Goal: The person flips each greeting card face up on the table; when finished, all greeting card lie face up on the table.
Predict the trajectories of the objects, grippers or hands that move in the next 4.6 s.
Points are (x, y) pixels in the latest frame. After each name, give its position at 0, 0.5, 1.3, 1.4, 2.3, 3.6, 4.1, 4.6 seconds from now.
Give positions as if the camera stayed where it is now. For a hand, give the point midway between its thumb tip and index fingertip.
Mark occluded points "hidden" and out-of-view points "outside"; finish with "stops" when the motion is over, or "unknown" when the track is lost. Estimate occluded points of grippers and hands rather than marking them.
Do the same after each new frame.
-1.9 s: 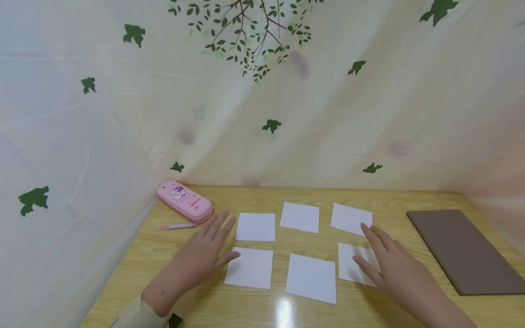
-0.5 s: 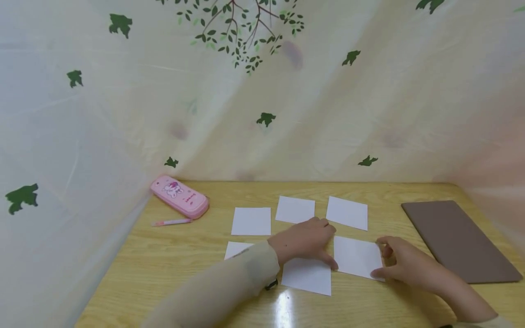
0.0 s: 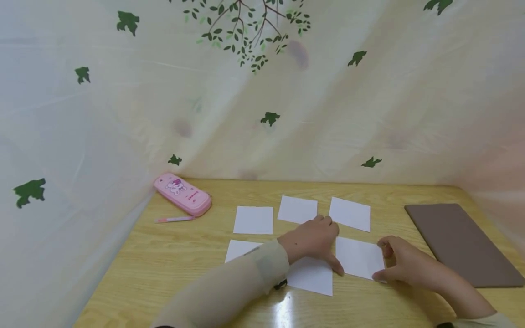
white birthday card with colorful cake drawing: (360, 259) (360, 260) (361, 261) (361, 261) (364, 260) (361, 228) (361, 221) (365, 219)
left hand: (338, 257) (339, 256) (341, 253) (340, 253) (343, 247) (340, 215) (339, 216) (343, 221)
right hand: (377, 259) (376, 259) (377, 258) (377, 257) (381, 249) (389, 226) (391, 219) (389, 222)

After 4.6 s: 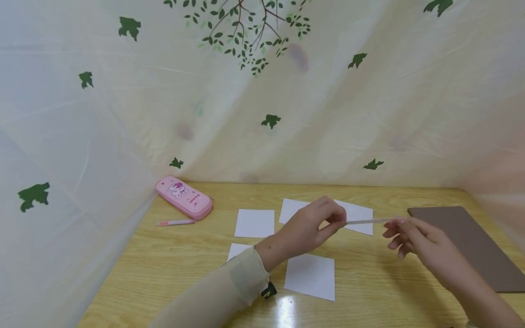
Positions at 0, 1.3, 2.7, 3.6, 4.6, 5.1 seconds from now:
white birthday card with colorful cake drawing: (367, 221) (374, 234) (372, 238) (366, 253) stops
left hand: (345, 224) (346, 241) (341, 222) (339, 246) (342, 255) (343, 253)
right hand: (391, 224) (395, 225) (392, 231) (386, 245) stops

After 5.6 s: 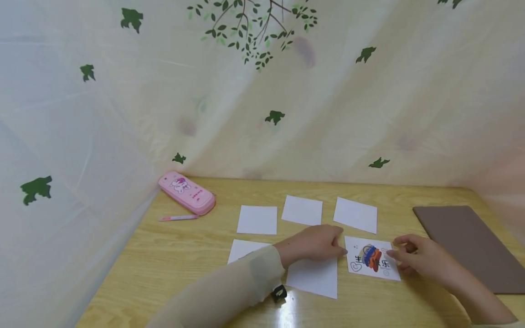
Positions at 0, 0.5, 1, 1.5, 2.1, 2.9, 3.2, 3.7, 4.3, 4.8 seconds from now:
white greeting card with pink blossoms: (313, 274) (313, 274) (313, 274) (313, 274) (314, 272) (314, 273) (315, 272) (313, 267) (313, 251) (314, 239)
left hand: (342, 250) (321, 244) (304, 258) (298, 266) (297, 268) (297, 269) (298, 266) (299, 255) (298, 235) (298, 224)
right hand: (389, 248) (370, 246) (346, 257) (335, 266) (336, 265) (335, 262) (335, 262) (336, 258) (337, 243) (340, 231)

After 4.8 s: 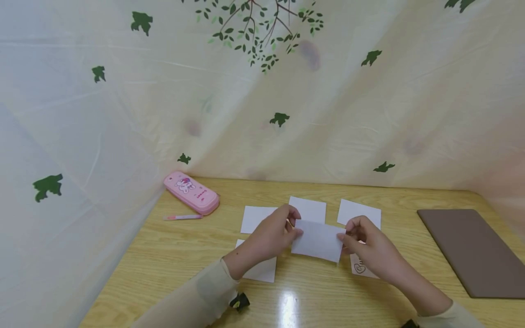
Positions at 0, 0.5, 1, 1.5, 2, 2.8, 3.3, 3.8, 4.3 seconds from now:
white greeting card with pink blossoms: (317, 241) (317, 227) (320, 222) (328, 228) (328, 233) (326, 235) (325, 235) (324, 238) (319, 246)
left hand: (302, 226) (301, 225) (303, 230) (305, 238) (306, 243) (302, 245) (297, 216) (300, 224) (299, 233)
right hand: (344, 234) (345, 225) (344, 224) (346, 221) (348, 222) (346, 228) (347, 229) (345, 232) (340, 237)

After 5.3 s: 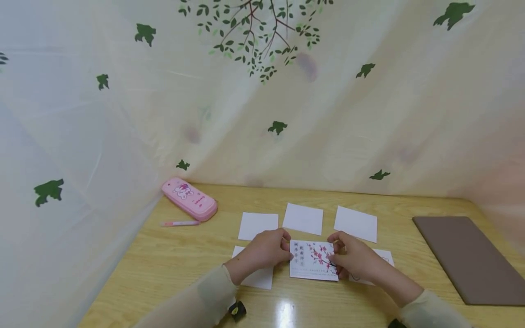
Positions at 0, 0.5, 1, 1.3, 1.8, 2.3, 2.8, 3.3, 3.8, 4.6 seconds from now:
white greeting card with pink blossoms: (313, 260) (313, 259) (315, 260) (324, 256) stops
dark brown greeting card with flowers: (257, 275) (257, 275) (257, 275) (257, 275) (257, 275) (257, 275) (257, 275) (258, 264) stops
left hand: (293, 250) (292, 251) (292, 247) (282, 245) (253, 255) (240, 263) stops
right hand: (328, 250) (325, 248) (326, 246) (312, 243) (282, 250) (273, 260) stops

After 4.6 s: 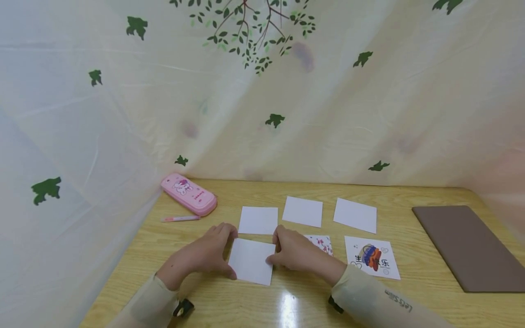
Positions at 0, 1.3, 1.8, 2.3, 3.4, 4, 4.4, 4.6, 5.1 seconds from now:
dark brown greeting card with flowers: (251, 261) (251, 251) (258, 243) (259, 235) (264, 226) (263, 229) (264, 232) stops
left hand: (238, 256) (236, 239) (239, 232) (239, 230) (241, 235) (241, 236) (240, 236) (240, 237) (243, 240)
right hand: (271, 254) (270, 243) (277, 236) (280, 233) (282, 225) (286, 218) stops

